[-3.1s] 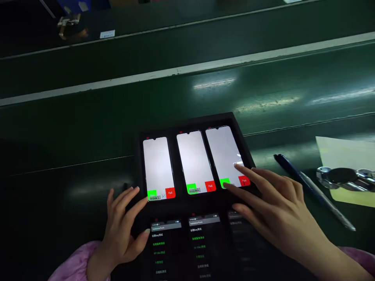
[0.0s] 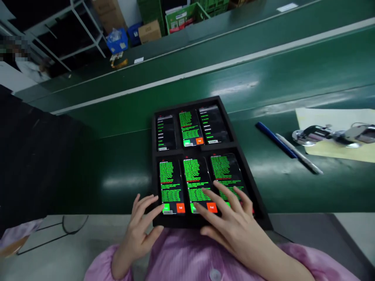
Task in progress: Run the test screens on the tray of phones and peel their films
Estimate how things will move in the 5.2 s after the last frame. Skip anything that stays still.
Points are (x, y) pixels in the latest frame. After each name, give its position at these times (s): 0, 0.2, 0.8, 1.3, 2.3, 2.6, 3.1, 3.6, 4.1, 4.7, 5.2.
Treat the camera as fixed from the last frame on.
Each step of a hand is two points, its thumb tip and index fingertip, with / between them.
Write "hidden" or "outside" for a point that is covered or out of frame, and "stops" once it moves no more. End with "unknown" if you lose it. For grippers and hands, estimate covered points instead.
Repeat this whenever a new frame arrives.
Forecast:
left hand: (158, 218)/(164, 202) (160, 216)/(166, 200) (168, 186)/(174, 173) (160, 182)/(163, 171) (158, 205)/(160, 191) (161, 210)/(162, 194) (166, 222)/(166, 204) (169, 226)/(167, 202) (168, 224)/(167, 203) (169, 224)/(167, 202) (174, 212)/(168, 183)
right hand: (197, 220)/(196, 201) (217, 228)/(212, 212) (223, 228)/(219, 202) (215, 189)/(211, 173) (247, 215)/(237, 197) (246, 214)/(238, 196) (246, 215)/(236, 197) (246, 213)/(239, 201) (246, 211)/(239, 201) (216, 205)/(211, 190) (208, 209)/(205, 198)

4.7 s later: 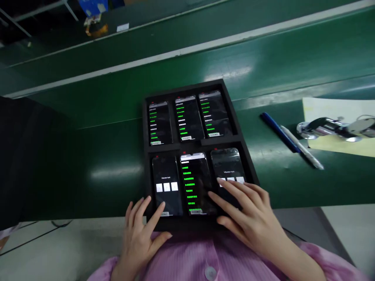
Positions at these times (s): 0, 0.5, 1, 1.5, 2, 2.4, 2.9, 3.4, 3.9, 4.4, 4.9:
left hand: (164, 225)/(163, 204) (171, 217)/(163, 183) (151, 116)/(155, 115) (153, 137)/(153, 128) (157, 143)/(156, 131) (158, 145)/(158, 134) (157, 146)/(158, 135) (156, 146)/(158, 135) (159, 139)/(160, 131) (183, 120)/(185, 117) (184, 133)/(186, 127)
right hand: (219, 209)/(212, 191) (209, 213)/(205, 200) (211, 212)/(205, 200) (210, 211)/(204, 198) (210, 208)/(205, 198) (205, 170)/(200, 159) (217, 98)/(209, 100) (227, 112)/(218, 110) (224, 121)/(220, 119) stops

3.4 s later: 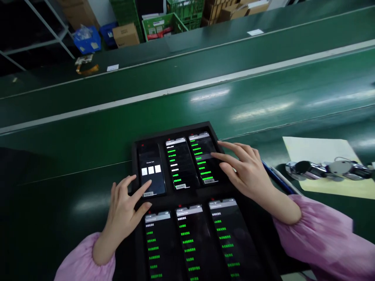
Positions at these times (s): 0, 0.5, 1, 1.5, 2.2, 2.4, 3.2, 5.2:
left hand: (146, 198)/(149, 181) (150, 191)/(150, 177) (174, 167)/(176, 159) (176, 185)/(178, 173) (179, 186)/(179, 173) stops
right hand: (218, 162)/(208, 155) (216, 170)/(211, 164) (215, 170)/(211, 163) (215, 171)/(211, 163) (215, 169)/(210, 163) (218, 166)/(213, 159) outside (243, 181)/(228, 166)

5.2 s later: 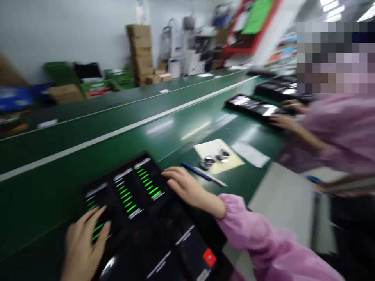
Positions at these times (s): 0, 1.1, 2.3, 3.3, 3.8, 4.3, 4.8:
right hand: (166, 185)/(158, 179) (148, 198)/(143, 197) (135, 212)/(131, 204) (169, 202)/(153, 196) (173, 199)/(165, 195) outside/(189, 280) (187, 253)/(176, 245)

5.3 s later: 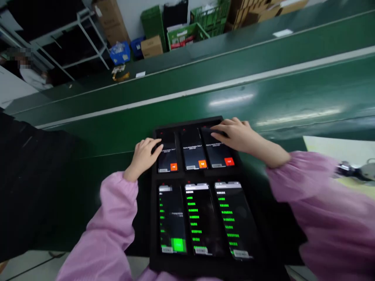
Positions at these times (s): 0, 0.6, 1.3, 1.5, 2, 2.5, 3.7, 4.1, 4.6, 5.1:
left hand: (161, 149)/(162, 144) (167, 145)/(165, 133) (169, 143)/(167, 135) (170, 144)/(167, 136) (163, 156)/(162, 146) (163, 181)/(158, 165) (158, 207)/(158, 189) (157, 203)/(160, 187) (180, 140)/(178, 138) (160, 147)/(159, 141)
right hand: (212, 135)/(211, 132) (216, 135)/(208, 127) (190, 144)/(187, 130) (191, 144)/(189, 130) (211, 157)/(207, 155) (204, 170)/(202, 169) (226, 207)/(219, 184) (220, 208)/(213, 181) (213, 137)/(211, 135) (208, 137)/(204, 137)

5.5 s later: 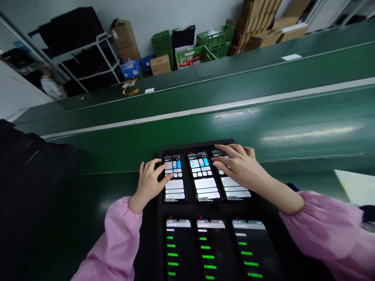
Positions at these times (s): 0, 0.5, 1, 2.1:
left hand: (169, 173)/(167, 165) (167, 180)/(165, 168) (181, 244)/(183, 236) (165, 253)/(168, 236)
right hand: (213, 163)/(210, 161) (193, 168)/(192, 163) (228, 229)/(224, 218) (248, 257)/(240, 238)

